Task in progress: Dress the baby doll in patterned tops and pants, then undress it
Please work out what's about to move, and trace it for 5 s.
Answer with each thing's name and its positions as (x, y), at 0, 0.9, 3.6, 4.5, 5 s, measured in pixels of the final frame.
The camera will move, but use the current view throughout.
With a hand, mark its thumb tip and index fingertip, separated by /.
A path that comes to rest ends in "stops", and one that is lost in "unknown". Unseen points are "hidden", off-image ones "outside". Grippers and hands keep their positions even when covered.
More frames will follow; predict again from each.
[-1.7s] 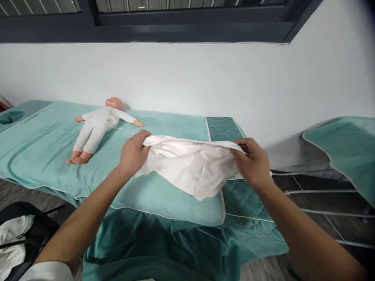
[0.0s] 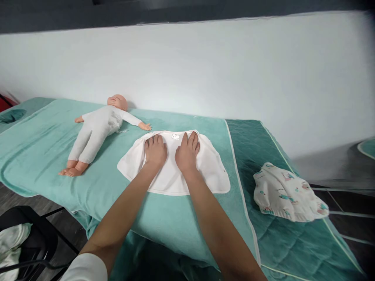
baby doll with white cloth body: (101, 125) (101, 125) (101, 125) (102, 125) (111, 123)
right hand: (181, 147)/(186, 134) (176, 149)/(175, 142) (226, 145)/(218, 144) (121, 116)/(133, 109) unknown

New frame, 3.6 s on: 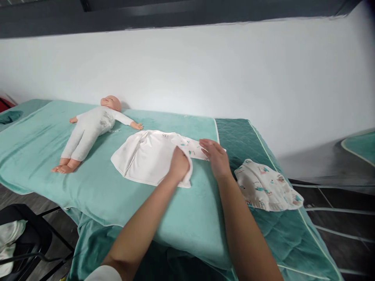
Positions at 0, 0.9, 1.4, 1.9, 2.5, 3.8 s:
baby doll with white cloth body: (94, 124) (95, 125) (103, 123) (168, 143) (166, 153) (172, 152)
white patterned baby top: (159, 158) (163, 165) (163, 165) (163, 165) (133, 160) hidden
right hand: (208, 143)/(203, 142) (113, 116)/(125, 109) unknown

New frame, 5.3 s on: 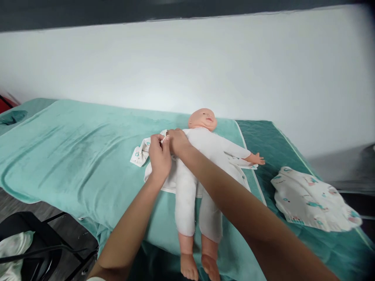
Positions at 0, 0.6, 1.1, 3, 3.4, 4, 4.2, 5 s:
baby doll with white cloth body: (202, 160) (202, 158) (201, 156) (197, 154) (197, 153) (189, 156) (187, 156) (188, 160)
white patterned baby top: (167, 168) (169, 158) (165, 161) (162, 167) (165, 161) (176, 152) (172, 147) (183, 157)
left hand: (167, 136)/(166, 140) (156, 157)/(157, 146) (137, 141)/(140, 134) (179, 133)/(178, 135) (173, 121)/(173, 128) (188, 138)/(182, 134) (176, 166)/(170, 159) (188, 194)/(193, 187)

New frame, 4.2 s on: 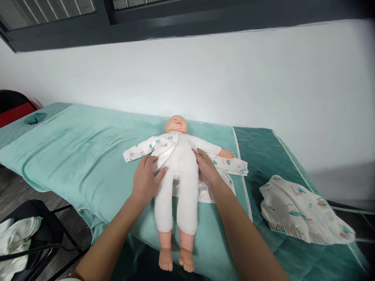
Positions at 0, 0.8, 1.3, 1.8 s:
white patterned baby top: (163, 150) (171, 159) (168, 163) (168, 163)
left hand: (163, 166)/(159, 160) (169, 191)/(172, 185) (137, 166)/(135, 155) (129, 151)/(131, 143)
right hand: (192, 149)/(192, 146) (194, 150)/(193, 150) (197, 146)/(195, 147) (177, 136)/(176, 132)

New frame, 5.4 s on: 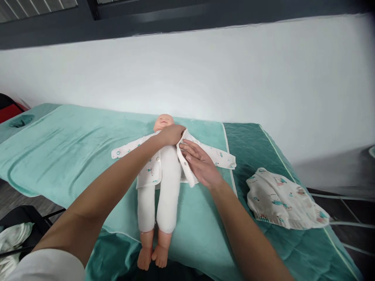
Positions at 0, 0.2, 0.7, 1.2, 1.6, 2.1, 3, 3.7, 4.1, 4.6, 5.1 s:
white patterned baby top: (183, 160) (178, 160) (176, 158) (173, 157) (167, 155) (165, 157) (164, 161) (168, 160) (163, 161) stops
left hand: (184, 137)/(184, 136) (188, 135)/(187, 132) (172, 129)/(176, 129) (172, 140)/(170, 134) (183, 155)/(184, 145) (186, 155)/(189, 145) (147, 185)/(150, 176) (143, 188)/(145, 183) (141, 192)/(141, 183) (139, 185)/(141, 182) (149, 152)/(156, 152)
right hand: (187, 155)/(184, 140) (185, 159)/(182, 143) (185, 172)/(190, 178) (183, 171)/(182, 170) (183, 170)/(181, 168) (189, 164)/(187, 163) (181, 171)/(178, 164) (191, 185)/(192, 177) (188, 193)/(186, 173) (169, 193)/(162, 177) (187, 154)/(181, 154)

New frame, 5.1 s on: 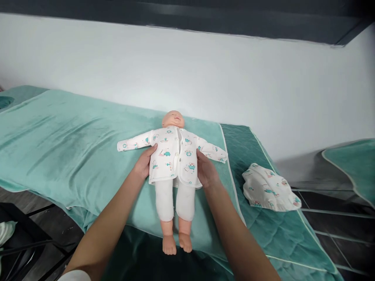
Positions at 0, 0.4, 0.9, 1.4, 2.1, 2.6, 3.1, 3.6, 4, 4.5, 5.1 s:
baby doll with white cloth body: (175, 158) (176, 144) (176, 140) stops
white patterned baby top: (174, 155) (176, 141) (179, 137) (177, 139) stops
white patterned baby pants: (270, 190) (270, 190) (270, 190) (270, 190) (267, 182) (191, 188) (188, 251) (150, 244) (140, 218) (144, 210) (167, 217)
left hand: (159, 145)/(164, 145) (164, 132)/(167, 133) (135, 122)/(139, 122) (136, 129)/(131, 124) (151, 158)/(153, 157) (191, 245)/(193, 201) unknown
right hand: (196, 149)/(189, 149) (196, 138)/(190, 138) (219, 137)/(218, 136) (214, 153)/(226, 145) (261, 198)/(256, 186) (219, 173)/(225, 173) unknown

